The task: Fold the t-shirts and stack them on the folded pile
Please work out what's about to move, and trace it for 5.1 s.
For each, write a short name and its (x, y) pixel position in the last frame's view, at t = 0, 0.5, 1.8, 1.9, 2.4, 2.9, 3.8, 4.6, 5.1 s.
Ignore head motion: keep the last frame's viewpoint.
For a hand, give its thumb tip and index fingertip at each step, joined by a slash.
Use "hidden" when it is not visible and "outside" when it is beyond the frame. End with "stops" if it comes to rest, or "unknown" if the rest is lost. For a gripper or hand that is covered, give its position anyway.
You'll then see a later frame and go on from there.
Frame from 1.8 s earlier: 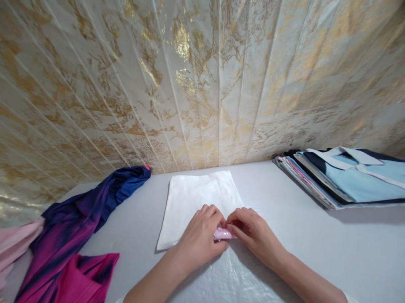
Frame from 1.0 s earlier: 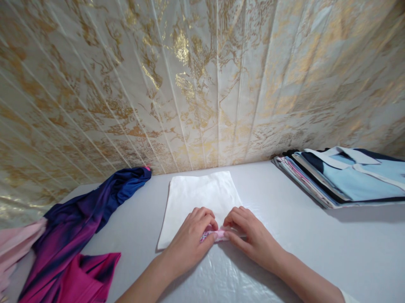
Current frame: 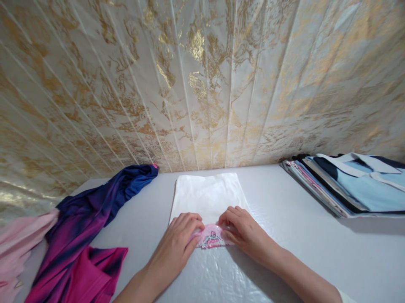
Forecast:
left hand: (199, 234)/(205, 233) (198, 233)/(206, 229) (196, 232)/(205, 228) (195, 230)/(205, 228) (196, 242)/(206, 229) (187, 246)/(207, 229) (194, 234)/(206, 229) (200, 235)/(211, 231) (201, 235)/(211, 232)
right hand: (226, 231)/(221, 229) (213, 230)/(212, 221) (210, 225)/(209, 218) (210, 227)/(209, 218) (209, 235)/(208, 219) (209, 236)/(208, 219) (207, 234)/(207, 219) (214, 239)/(212, 205) (214, 243)/(212, 207)

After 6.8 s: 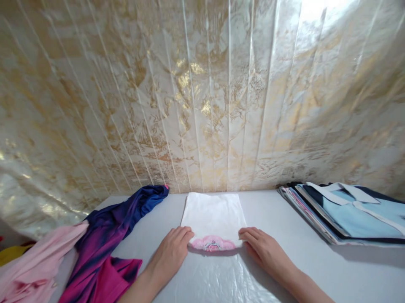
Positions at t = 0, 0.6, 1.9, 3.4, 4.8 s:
white t-shirt with pink cartoon print: (215, 221) (213, 216) (217, 238) (218, 232) (221, 234)
left hand: (183, 244)/(196, 239) (202, 183)/(201, 179) (182, 235)/(182, 217) (208, 275)/(212, 258) (190, 277)/(213, 254)
right hand: (247, 242)/(239, 244) (219, 224)/(217, 236) (243, 213)/(240, 209) (219, 267)/(216, 239) (232, 283)/(223, 239)

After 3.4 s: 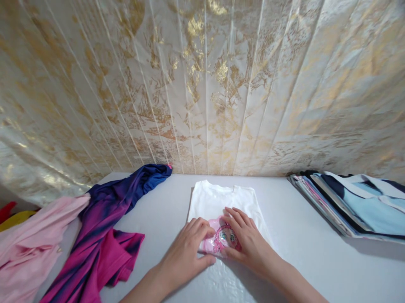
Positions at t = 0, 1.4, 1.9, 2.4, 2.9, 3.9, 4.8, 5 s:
left hand: (211, 256)/(216, 241) (193, 257)/(218, 237) (231, 256)/(234, 235) (232, 252)/(237, 226) (247, 279)/(251, 246) (251, 277)/(253, 238) (222, 236)/(230, 218) (227, 241)/(230, 217)
right hand: (222, 249)/(220, 222) (236, 265)/(227, 223) (238, 240)/(232, 217) (251, 231)/(241, 211) (259, 227)/(244, 212) (269, 240)/(258, 244) (267, 249)/(249, 237) (242, 253)/(240, 217)

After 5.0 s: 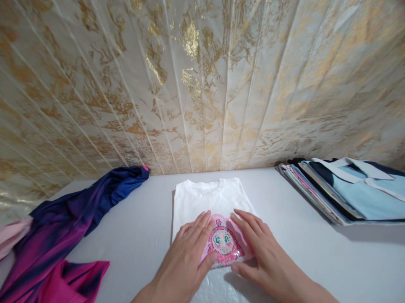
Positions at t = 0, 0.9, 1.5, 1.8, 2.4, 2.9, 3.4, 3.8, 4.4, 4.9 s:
left hand: (214, 252)/(217, 222) (195, 237)/(205, 216) (183, 235)/(199, 215) (186, 228)/(195, 210) (185, 225)/(194, 210) (201, 239)/(200, 214) (201, 241)/(206, 216) (198, 240)/(203, 214) (224, 283)/(224, 240) (209, 261)/(209, 226)
right hand: (232, 265)/(228, 220) (230, 222)/(226, 204) (223, 269)/(211, 226) (218, 283)/(202, 233) (217, 267)/(203, 230) (219, 288)/(204, 235) (227, 290)/(214, 238) (238, 256)/(233, 217) (242, 277)/(238, 230) (244, 206)/(241, 192)

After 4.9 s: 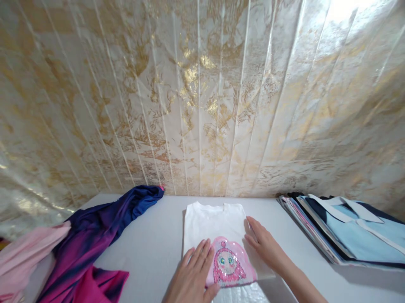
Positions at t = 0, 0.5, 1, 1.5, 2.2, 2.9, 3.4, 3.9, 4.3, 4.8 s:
white t-shirt with pink cartoon print: (220, 242) (215, 243) (215, 244) (217, 245) (217, 243) (212, 246) (212, 245) (213, 246) (214, 246) (213, 254)
left hand: (214, 285)/(216, 248) (208, 282)/(212, 258) (183, 210)/(184, 208) (186, 209)/(189, 204) (187, 220)/(185, 202) (183, 267)/(185, 229) (174, 276)/(193, 241) (176, 271)/(190, 245) (195, 278)/(204, 250) (191, 255)/(195, 230)
right hand: (248, 234)/(245, 220) (242, 212)/(237, 206) (239, 211)/(237, 205) (241, 211)/(239, 205) (243, 214)/(237, 210) (189, 207)/(188, 208) (183, 213)/(184, 209) (184, 209)/(185, 204) (190, 205)/(185, 205) (229, 250)/(222, 236)

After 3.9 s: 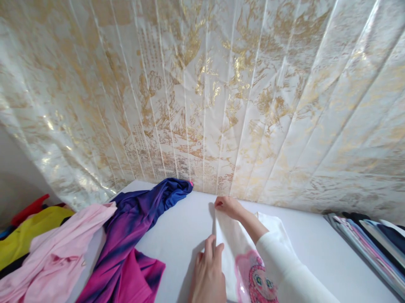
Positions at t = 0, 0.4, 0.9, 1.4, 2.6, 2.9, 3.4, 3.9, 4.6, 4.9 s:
white t-shirt with pink cartoon print: (247, 255) (248, 255) (247, 264) (248, 264) (247, 260) (247, 261) (245, 262) (246, 262) (247, 264) (252, 265)
left hand: (208, 271)/(221, 247) (227, 284)/(236, 256) (224, 259)/(227, 233) (235, 237)/(233, 220) (267, 265)/(276, 245) (272, 269)/(275, 245) (270, 270)/(277, 250) (269, 270)/(282, 252) (283, 257)/(288, 241) (254, 241)/(265, 227)
right hand: (213, 207)/(213, 202) (220, 205)/(214, 203) (266, 264)/(256, 245) (278, 258)/(272, 237) (287, 252)/(282, 250) (286, 246)/(284, 250) (287, 265)/(303, 281) (283, 245)/(290, 258) outside/(284, 268) outside/(294, 267)

